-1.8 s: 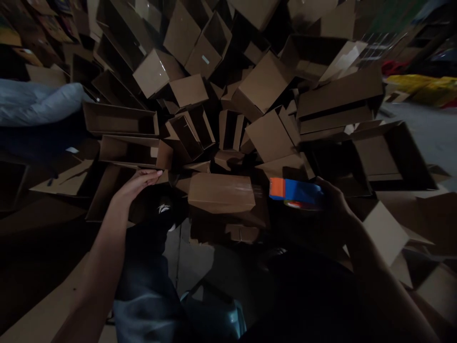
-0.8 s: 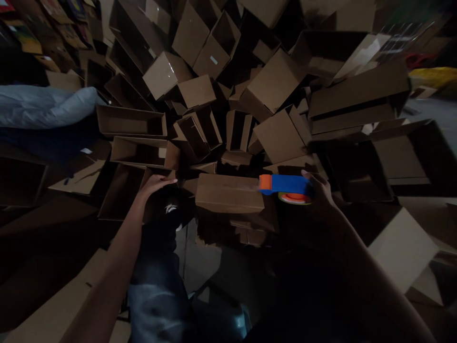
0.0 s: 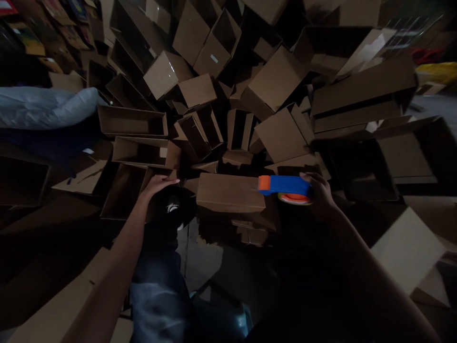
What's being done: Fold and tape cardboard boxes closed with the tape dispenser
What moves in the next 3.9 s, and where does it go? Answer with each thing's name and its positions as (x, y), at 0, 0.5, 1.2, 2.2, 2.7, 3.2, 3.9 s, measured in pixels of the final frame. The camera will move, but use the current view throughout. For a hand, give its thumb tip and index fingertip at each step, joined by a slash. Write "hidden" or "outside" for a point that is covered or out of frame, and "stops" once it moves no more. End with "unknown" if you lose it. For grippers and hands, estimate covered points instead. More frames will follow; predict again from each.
right hand: (300, 174)/(301, 176) (297, 175)/(300, 175) (294, 174)/(297, 174) (292, 174)/(295, 175) (290, 175)/(294, 175) stops

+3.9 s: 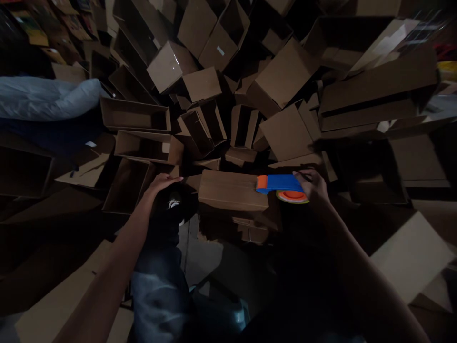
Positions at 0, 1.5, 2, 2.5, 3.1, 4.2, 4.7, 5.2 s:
left hand: (183, 179)/(171, 184) (196, 189)/(187, 192) (200, 191)/(190, 195) (197, 186)/(190, 190) (196, 171)/(199, 175) (203, 175)/(200, 178) unknown

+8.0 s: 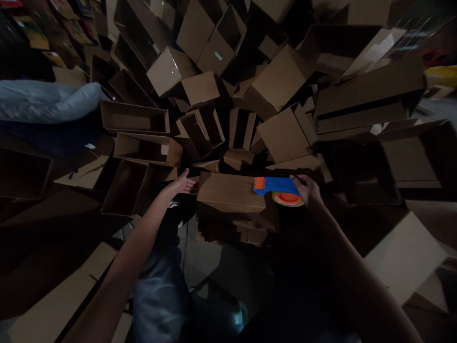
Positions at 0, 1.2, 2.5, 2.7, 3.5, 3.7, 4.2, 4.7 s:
blue and orange tape dispenser: (278, 189) (279, 189) (273, 194) (271, 193) (274, 192) (274, 192) (267, 199) (260, 207)
small brown cardboard box: (231, 194) (230, 194) (232, 193) (231, 193) (233, 193) (232, 192) (223, 195) (214, 197)
right hand: (289, 175)/(292, 180) (291, 177)/(292, 180) (282, 184)/(277, 189) (283, 182)/(277, 185) (263, 197)/(261, 204) (262, 200)/(260, 201) unknown

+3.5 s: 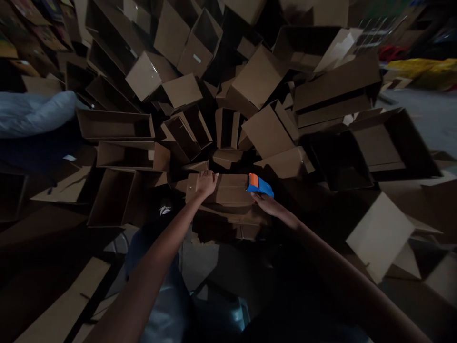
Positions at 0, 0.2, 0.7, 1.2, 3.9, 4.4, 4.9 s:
blue and orange tape dispenser: (260, 187) (260, 187) (254, 194) (248, 203) (289, 218) (282, 217) (276, 217)
small brown cardboard box: (222, 191) (221, 191) (213, 194) (203, 198) stops
left hand: (215, 174)/(213, 175) (216, 175)/(215, 175) (215, 171)/(209, 174) (217, 175)/(214, 175) (234, 183)/(233, 178) (241, 185)/(241, 181) (242, 192)/(245, 183)

